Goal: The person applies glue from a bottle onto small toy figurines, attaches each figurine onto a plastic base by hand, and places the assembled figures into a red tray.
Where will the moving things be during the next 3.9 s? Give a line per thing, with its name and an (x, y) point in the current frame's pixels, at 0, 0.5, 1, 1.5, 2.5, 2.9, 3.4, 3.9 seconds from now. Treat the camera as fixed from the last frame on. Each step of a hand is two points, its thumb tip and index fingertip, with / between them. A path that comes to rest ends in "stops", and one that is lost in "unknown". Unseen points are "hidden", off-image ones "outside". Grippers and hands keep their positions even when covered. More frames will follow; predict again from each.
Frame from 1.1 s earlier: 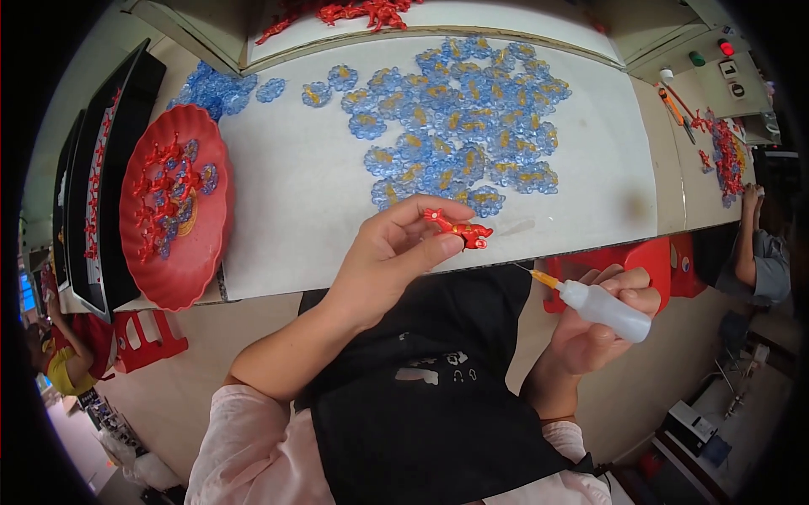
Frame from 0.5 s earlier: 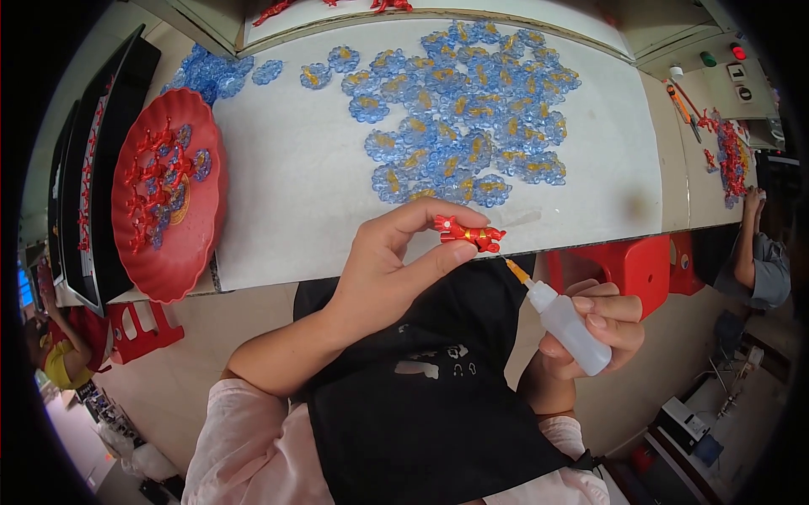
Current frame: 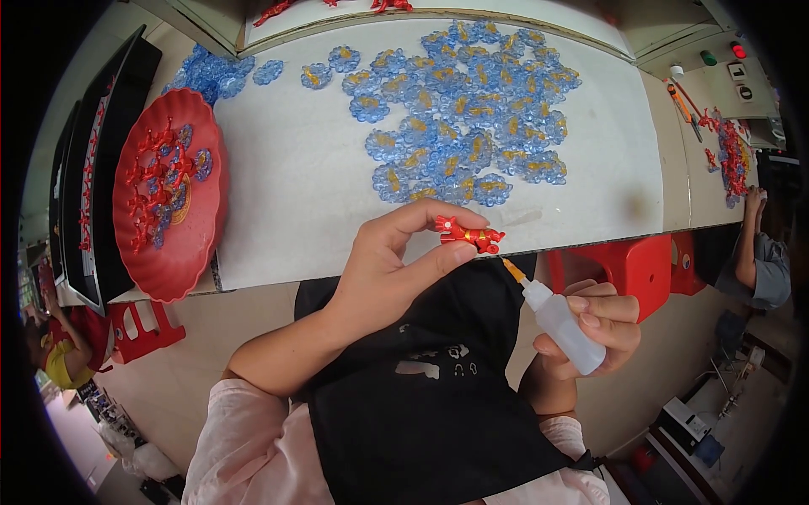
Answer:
red toy horse figurine: (471, 236) (477, 241) (478, 240) (414, 179) (456, 203) (479, 251) (481, 266) (487, 264)
glue bottle with orange nozzle: (561, 326) (584, 330) (567, 316) (649, 143) (615, 260) (606, 317) (561, 306) (562, 314)
blue translucent plastic base: (565, 80) (565, 80) (565, 80) (565, 80) (595, 221) (559, 287) (512, 293) (513, 295)
left hand: (466, 248)/(477, 224) (467, 241)/(484, 222) (467, 240)/(482, 222) (407, 158)/(428, 147) (469, 191)/(484, 181) (473, 262)/(492, 242) (473, 282)/(492, 262) (485, 280)/(497, 266)
right hand: (523, 351)/(584, 317) (535, 351)/(608, 327) (530, 341)/(590, 309) (633, 147)/(654, 125) (602, 247)/(616, 219) (561, 298)/(579, 281) (510, 298)/(514, 283) (514, 302)/(510, 288)

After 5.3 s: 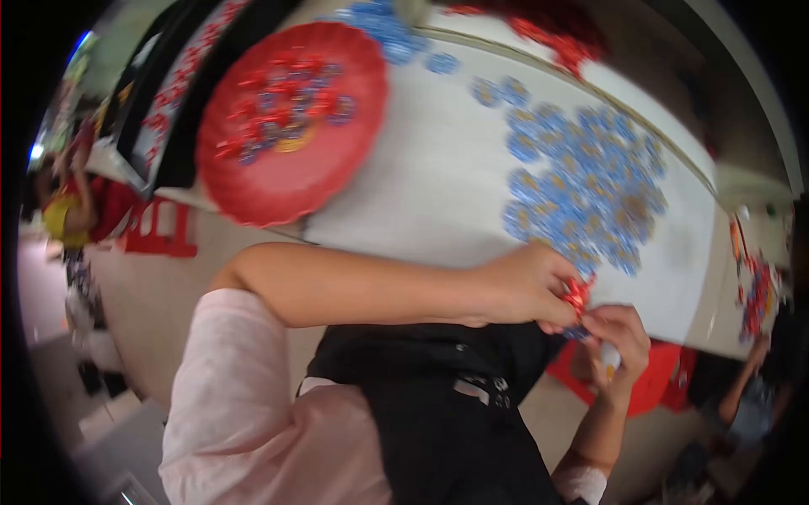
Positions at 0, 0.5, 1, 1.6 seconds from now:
red toy horse figurine: (576, 295) (284, 148) (332, 130) (332, 130)
glue bottle with orange nozzle: (609, 360) (628, 368) (665, 331) (674, 323)
blue translucent plastic base: (575, 331) (311, 157) (335, 141) (335, 141)
left hand: (574, 320)/(583, 308) (255, 174)/(258, 140) (556, 28)/(576, 21) (634, 205)/(644, 185)
right hand: (579, 332)/(587, 317) (598, 337)/(621, 317) (638, 309)/(665, 289) (659, 329)/(679, 311)

